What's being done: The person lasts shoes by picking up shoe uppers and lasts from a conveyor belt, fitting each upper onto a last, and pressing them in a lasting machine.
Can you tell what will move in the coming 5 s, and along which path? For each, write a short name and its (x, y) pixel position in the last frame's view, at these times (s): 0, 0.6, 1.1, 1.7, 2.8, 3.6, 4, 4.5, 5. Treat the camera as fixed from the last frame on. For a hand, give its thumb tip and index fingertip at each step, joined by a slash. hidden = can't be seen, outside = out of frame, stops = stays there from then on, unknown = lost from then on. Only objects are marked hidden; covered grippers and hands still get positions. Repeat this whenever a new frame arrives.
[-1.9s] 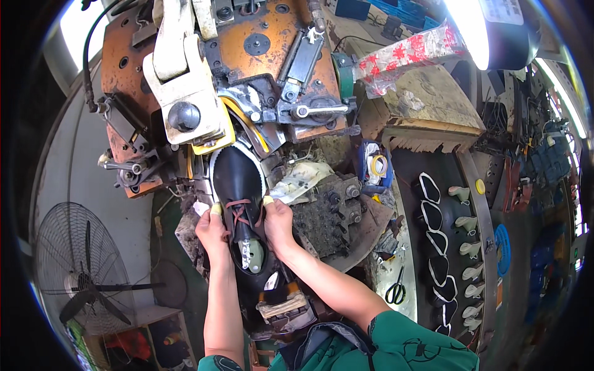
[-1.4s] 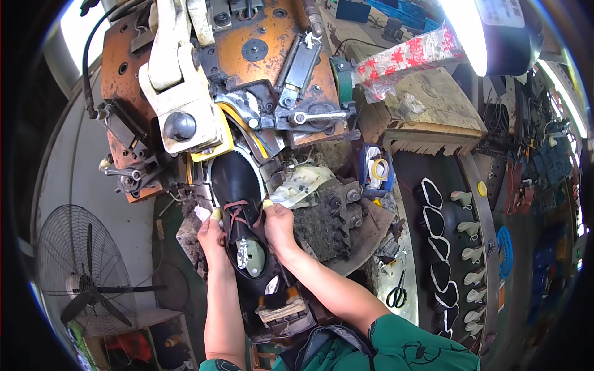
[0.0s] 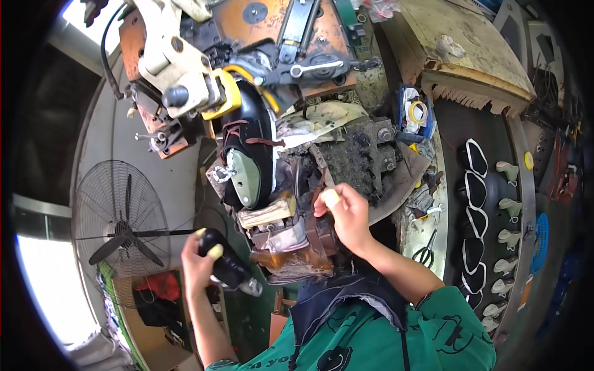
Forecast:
black shoe with red laces on a last: (249, 148) hidden hidden hidden hidden hidden hidden hidden (243, 224)
black shoe with red laces on a last: (226, 263) (439, 235) (482, 314) (473, 342) stops
black shoe upper with white edge: hidden (508, 307) (491, 324) (481, 323) (505, 244) (243, 130) (242, 125) (253, 123) (254, 127)
green shoe last: (490, 324) (490, 324) (490, 324) (496, 302) (475, 276) (268, 183) (255, 175) stops
left hand: (222, 246)/(213, 233) (494, 231)/(488, 227) (498, 314)/(501, 311) (493, 289)/(499, 284) (495, 199)/(493, 200) (230, 142)/(238, 139) (230, 138)/(236, 137) (237, 157)/(244, 153) (252, 243)/(243, 229)
right hand: (326, 199)/(323, 200) (450, 260)/(466, 239) (459, 318)/(458, 319) (454, 309)/(455, 310) (468, 260)/(465, 253) (282, 130)/(278, 133) (276, 130)/(271, 134) (285, 137)/(280, 142) (310, 161)/(304, 167)

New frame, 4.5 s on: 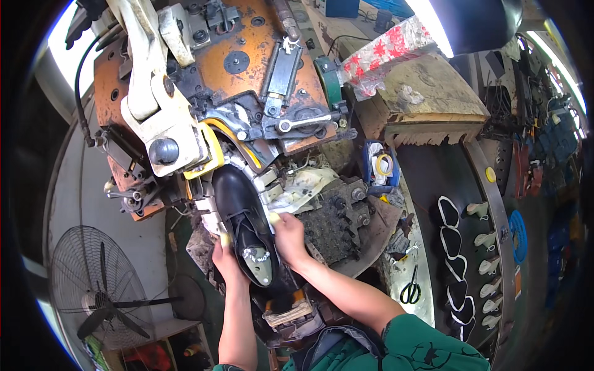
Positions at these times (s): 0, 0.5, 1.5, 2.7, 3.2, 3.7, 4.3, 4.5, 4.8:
black shoe with red laces on a last: hidden (238, 303) (488, 294) (490, 320) (490, 320) (490, 320) hidden hidden hidden
black shoe upper with white edge: (467, 293) (467, 293) (467, 293) (474, 325) (479, 288) (451, 259) (293, 252) (246, 229) (240, 219)
green shoe last: (491, 322) (491, 322) (491, 322) (502, 298) (485, 310) (452, 295) (338, 299) (273, 273) (256, 266)
left hand: (224, 243)/(229, 238) (252, 319)/(239, 308) (486, 285)/(488, 279) (483, 293)/(486, 288) (493, 269)/(491, 270) (474, 220)/(468, 224) (227, 224)/(255, 224) (216, 232)/(229, 228) (214, 225)/(224, 231)
right hand: (272, 220)/(267, 226) (305, 244)/(299, 249) (454, 311)/(454, 312) (476, 324)/(479, 323) (484, 312)/(483, 306) (466, 263)/(460, 262) (319, 236)/(308, 237) (271, 215)/(263, 218) (264, 212)/(257, 214)

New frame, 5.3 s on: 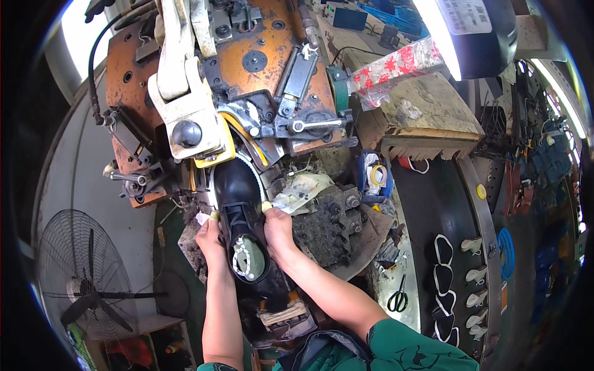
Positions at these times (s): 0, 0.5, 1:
green shoe last: (248, 258) (244, 262) (239, 267)
left hand: (213, 214)/(224, 217) (216, 229)/(229, 224) (253, 296)/(249, 289)
right hand: (266, 207)/(263, 213) (266, 213)/(261, 219) (304, 228)/(298, 234)

